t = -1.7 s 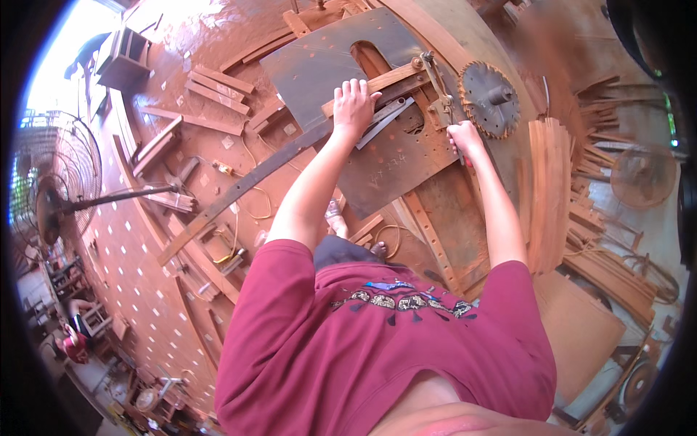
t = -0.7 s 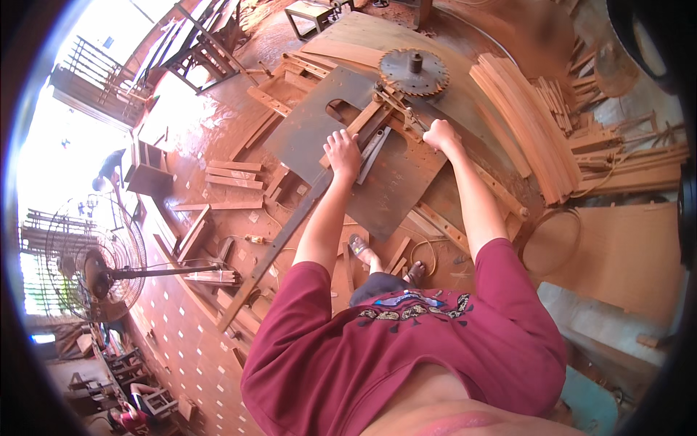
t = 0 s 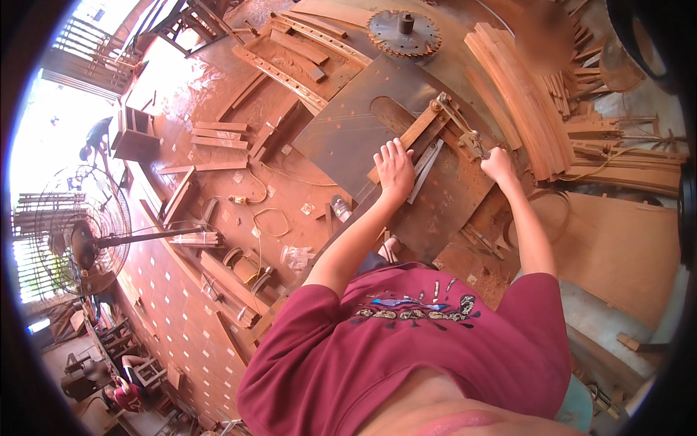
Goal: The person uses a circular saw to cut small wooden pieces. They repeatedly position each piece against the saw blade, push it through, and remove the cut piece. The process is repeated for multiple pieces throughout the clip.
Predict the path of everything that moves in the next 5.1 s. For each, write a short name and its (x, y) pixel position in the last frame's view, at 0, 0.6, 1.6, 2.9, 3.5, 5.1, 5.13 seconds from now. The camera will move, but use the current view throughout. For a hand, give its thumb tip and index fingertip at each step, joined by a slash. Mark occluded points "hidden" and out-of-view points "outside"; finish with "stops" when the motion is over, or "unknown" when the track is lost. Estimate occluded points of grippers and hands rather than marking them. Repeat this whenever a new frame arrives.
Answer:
gray metal sliding saw table with guide bar and clamp: (401, 155) (404, 157) (320, 95) (323, 89) (368, 133) (421, 155) (422, 155)
short wooden slat: (407, 140) (413, 141) (313, 72) (314, 69) (370, 109) (263, 240) (266, 239)
left hand: (408, 151)/(395, 140) (411, 159)/(398, 145) (311, 79)/(305, 76) (313, 76)/(304, 73) (372, 115)/(359, 113) (260, 240)/(252, 251) (263, 241)/(253, 252)
right hand: (488, 161)/(488, 159) (493, 169)/(495, 166) (390, 76)/(397, 75) (390, 72)/(393, 71) (455, 123)/(456, 120) (494, 150)/(496, 145) (494, 152)/(496, 146)

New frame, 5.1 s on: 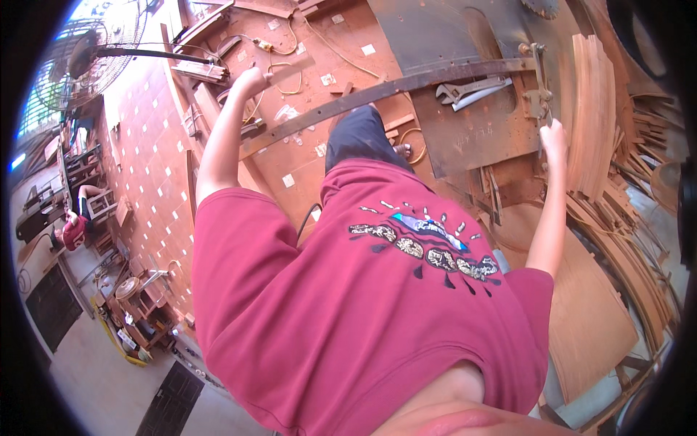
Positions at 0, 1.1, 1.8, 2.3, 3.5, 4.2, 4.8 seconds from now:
gray metal sliding saw table with guide bar and clamp: (474, 85) (466, 108) (472, 68) (472, 64) (469, 45) stops
short wooden slat: hidden hidden hidden hidden (459, 28) (478, 25) (479, 30)
left hand: (273, 77)/(257, 84) (313, 98)/(311, 96) (367, 78)/(358, 85) (370, 88)/(357, 93) (382, 80)/(371, 75) (450, 35)/(452, 23) (447, 36)/(453, 22)
right hand: (546, 127)/(548, 125) (548, 136)/(550, 136) (533, 113)/(537, 114) (552, 115)/(565, 118) (504, 29)/(500, 9) (553, 139)/(554, 152) (552, 116)/(554, 136)

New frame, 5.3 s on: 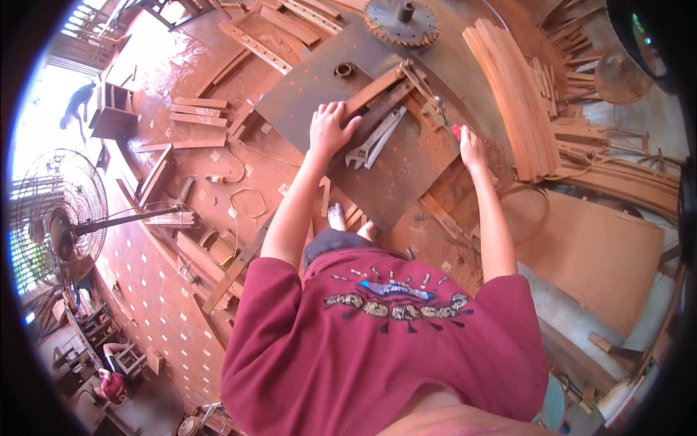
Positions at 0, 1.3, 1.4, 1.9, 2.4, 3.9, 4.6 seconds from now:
gray metal sliding saw table with guide bar and clamp: (365, 118) (361, 121) (361, 120) (355, 121) (365, 119) (363, 122) (380, 120)
left hand: (358, 119)/(344, 105) (380, 108)/(360, 101) (383, 109)/(363, 101) (366, 100)/(350, 97) (362, 95)/(347, 91) (358, 92)/(355, 85) (370, 88)/(365, 80)
right hand: (465, 124)/(459, 130) (454, 134)/(453, 126) (455, 140)/(451, 136) (442, 130)/(443, 133) (435, 116)/(438, 124) (451, 117)/(454, 112) (459, 123)/(460, 121)

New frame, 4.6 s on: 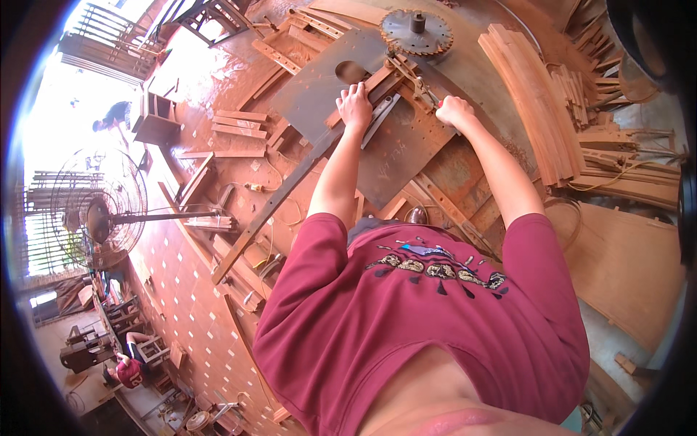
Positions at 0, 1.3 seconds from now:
short wooden slat: (362, 94) (350, 104)
left hand: (366, 91)/(362, 85) (330, 131)/(317, 121)

